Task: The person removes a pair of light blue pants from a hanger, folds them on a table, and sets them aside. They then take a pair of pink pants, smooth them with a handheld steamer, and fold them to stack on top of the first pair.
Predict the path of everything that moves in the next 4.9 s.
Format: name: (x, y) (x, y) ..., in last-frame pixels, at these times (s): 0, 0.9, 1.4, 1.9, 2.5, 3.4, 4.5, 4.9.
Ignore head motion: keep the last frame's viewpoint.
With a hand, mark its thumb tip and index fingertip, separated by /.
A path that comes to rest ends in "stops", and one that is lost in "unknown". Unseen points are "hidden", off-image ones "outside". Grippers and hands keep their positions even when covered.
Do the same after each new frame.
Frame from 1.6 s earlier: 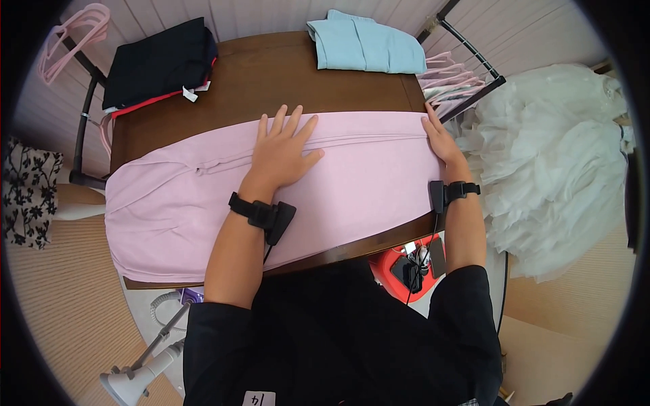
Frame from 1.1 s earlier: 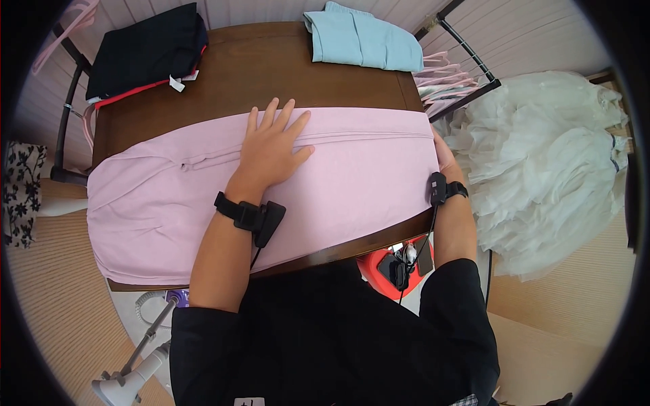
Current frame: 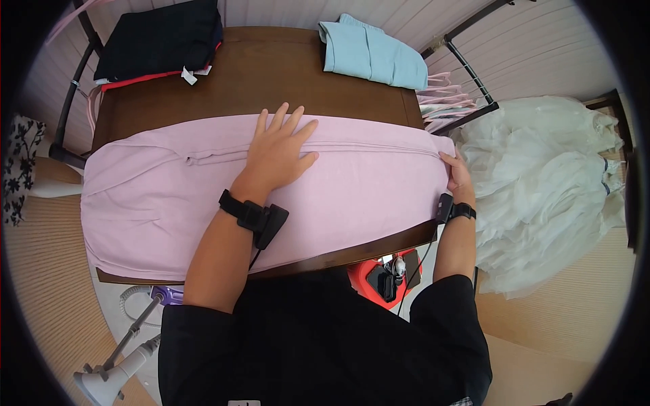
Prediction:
pink pants: (284, 195) (279, 196) (318, 205) (341, 184) (324, 179) (320, 218) (326, 210) (328, 204)
left hand: (312, 154)/(312, 123) (311, 153)/(312, 125) (404, 126)/(391, 111) (427, 142)/(413, 137) (399, 136)/(393, 132) (401, 145)/(405, 132) (389, 143)/(391, 144) (391, 140)/(392, 141)
right hand: (440, 153)/(439, 141) (400, 214)/(413, 190) (416, 208)/(430, 196) (425, 211)/(435, 200) (425, 211)/(434, 201) (387, 213)/(415, 191) (427, 226)/(430, 206) (426, 221)/(429, 205)

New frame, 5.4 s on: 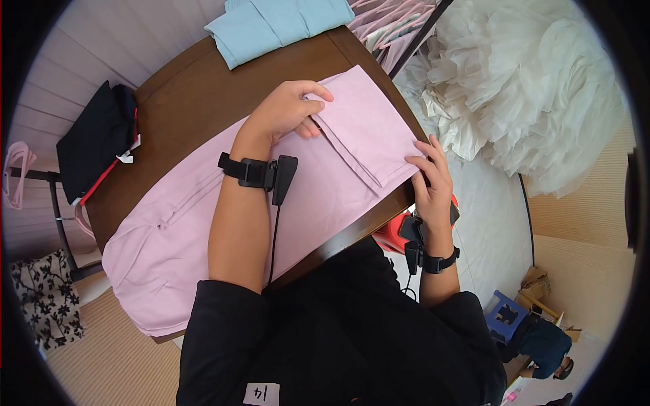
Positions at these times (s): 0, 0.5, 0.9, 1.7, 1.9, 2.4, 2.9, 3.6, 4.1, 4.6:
pink pants: (295, 198) (300, 192) (245, 182) (227, 181) (227, 184) (213, 192) (209, 197) (220, 193) (219, 202) (193, 227)
left hand: (321, 104)/(329, 101) (317, 107)/(312, 95) (344, 106)/(340, 81) (320, 109)/(320, 85) (313, 109)/(308, 84) (308, 107)/(312, 94) (308, 98)/(312, 86) (321, 106)/(317, 107) (312, 109)/(309, 109) (243, 89)/(296, 91)
right hand: (414, 172)/(408, 161) (426, 165)/(421, 154) (425, 146)/(415, 117) (367, 108)/(373, 76) (395, 129)/(405, 98) (402, 162)/(398, 141) (396, 165)/(394, 144) (405, 133)/(406, 109) (378, 109)/(360, 74) (313, 201)/(290, 143)

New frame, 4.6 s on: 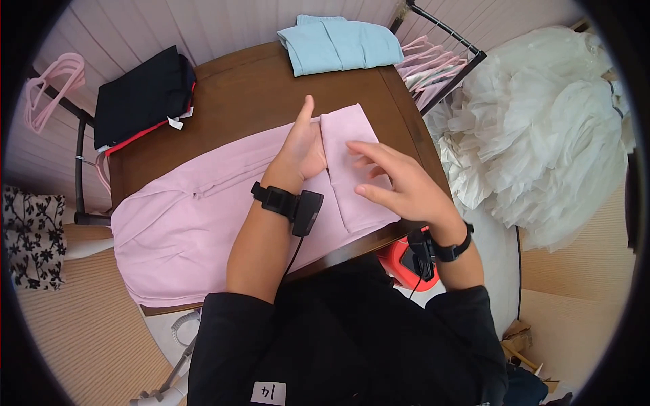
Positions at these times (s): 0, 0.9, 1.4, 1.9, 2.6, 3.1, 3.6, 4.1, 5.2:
pink pants: (242, 198) (242, 199) (250, 200) (249, 199) (246, 199) (238, 200) (249, 199) (262, 204) (323, 215)
left hand: (316, 95)/(355, 109) (334, 113)/(355, 116) (355, 129)/(360, 125) (349, 125)/(360, 124) (347, 123)/(356, 122) (340, 129)/(348, 124) (359, 124)/(367, 116) (380, 118)/(379, 109) (351, 128)/(349, 110)
right hand: (363, 194)/(354, 146) (390, 206)/(398, 182) (405, 198)/(401, 183) (373, 241)/(386, 217) (370, 242)/(368, 223) (345, 235)/(370, 201) (340, 213)/(385, 178) (368, 202)/(380, 178) (434, 184)/(437, 166)

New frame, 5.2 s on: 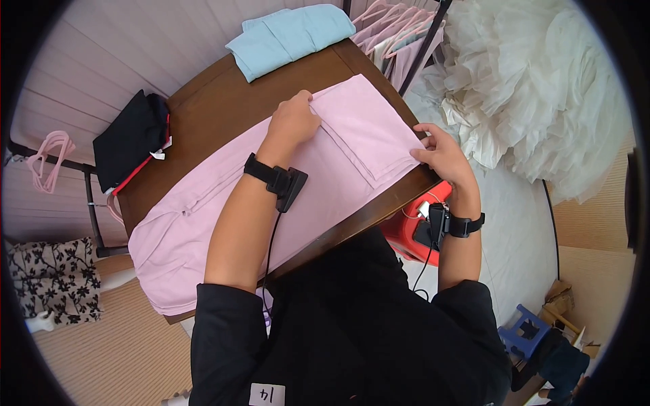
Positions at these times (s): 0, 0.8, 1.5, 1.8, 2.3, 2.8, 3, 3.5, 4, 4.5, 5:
pink pants: (300, 208) (317, 194) (264, 210) (260, 211) (261, 207) (253, 211) (253, 215) (254, 217) (251, 198) (256, 195) (246, 190)
left hand: (309, 115)/(306, 97) (349, 90)/(349, 89) (267, 119)/(270, 113) (276, 120)/(280, 116) (293, 115)/(291, 105) (268, 132)/(268, 119) (265, 136)/(265, 127) (249, 144)/(250, 133) (246, 142)/(243, 132) (252, 134)/(250, 126) (249, 131)/(249, 122)
right hand: (413, 152)/(415, 131) (406, 150)/(416, 127) (336, 220)/(323, 205) (324, 231)/(306, 219) (326, 227)/(313, 217) (322, 231)/(307, 218) (318, 231)/(304, 218) (314, 146)/(309, 127) (288, 136)/(279, 111) (297, 130)/(288, 112) (317, 159)/(288, 130)

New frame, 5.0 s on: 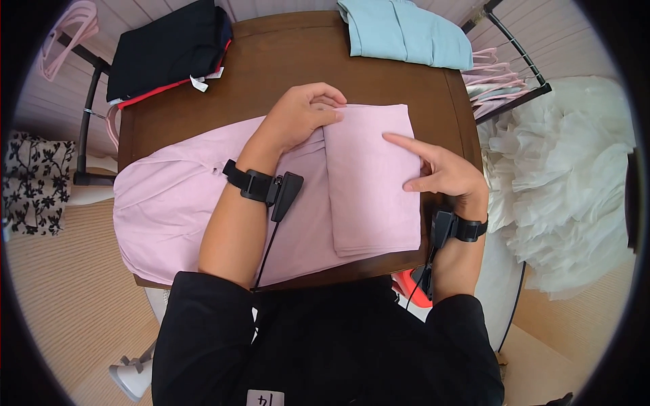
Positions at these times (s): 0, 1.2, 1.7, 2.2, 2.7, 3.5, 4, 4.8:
pink pants: (307, 183) (284, 187) (274, 191) (277, 189) (295, 178) (313, 191) (312, 192) (303, 193)
left hand: (341, 116)/(343, 105) (271, 216)/(265, 168) (229, 212)/(202, 165) (246, 209)/(227, 162) (263, 191)/(248, 150) (406, 270)/(431, 234) unknown
right hand: (409, 191)/(388, 141) (423, 183)/(403, 153) (406, 148)/(402, 116) (419, 147)/(411, 118) (451, 164)/(443, 123) (454, 241)/(449, 218) (453, 227)/(463, 202) (462, 230)/(466, 207)

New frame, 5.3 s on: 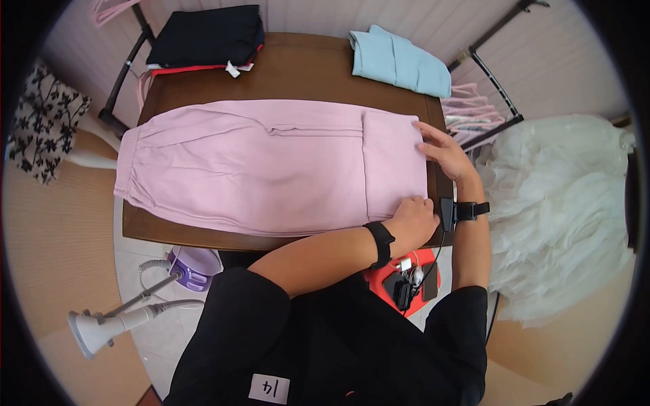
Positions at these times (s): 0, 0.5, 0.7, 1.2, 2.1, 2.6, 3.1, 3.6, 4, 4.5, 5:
pink pants: (284, 167) (274, 169) (268, 171) (241, 167) (244, 167) (252, 171) (255, 171) (263, 178) (252, 181) (232, 171) (227, 173)
left hand: (421, 237)/(426, 218) (431, 226)/(427, 212) (414, 221)/(409, 207) (286, 225)/(286, 221) (338, 250)/(351, 216) (324, 247)/(333, 214) (357, 248)/(360, 241) (376, 255)/(375, 251) (358, 271)/(364, 263) (211, 244)/(210, 240) (293, 258)/(295, 249)
right hand: (420, 147)/(415, 126) (416, 137)/(409, 127) (404, 114)/(401, 113) (362, 108)/(363, 94) (340, 108)/(343, 102) (347, 125)/(348, 105) (348, 126)/(347, 114) (367, 125)/(359, 112) (358, 97)/(354, 101) (296, 110)/(297, 97) (307, 115)/(302, 107)

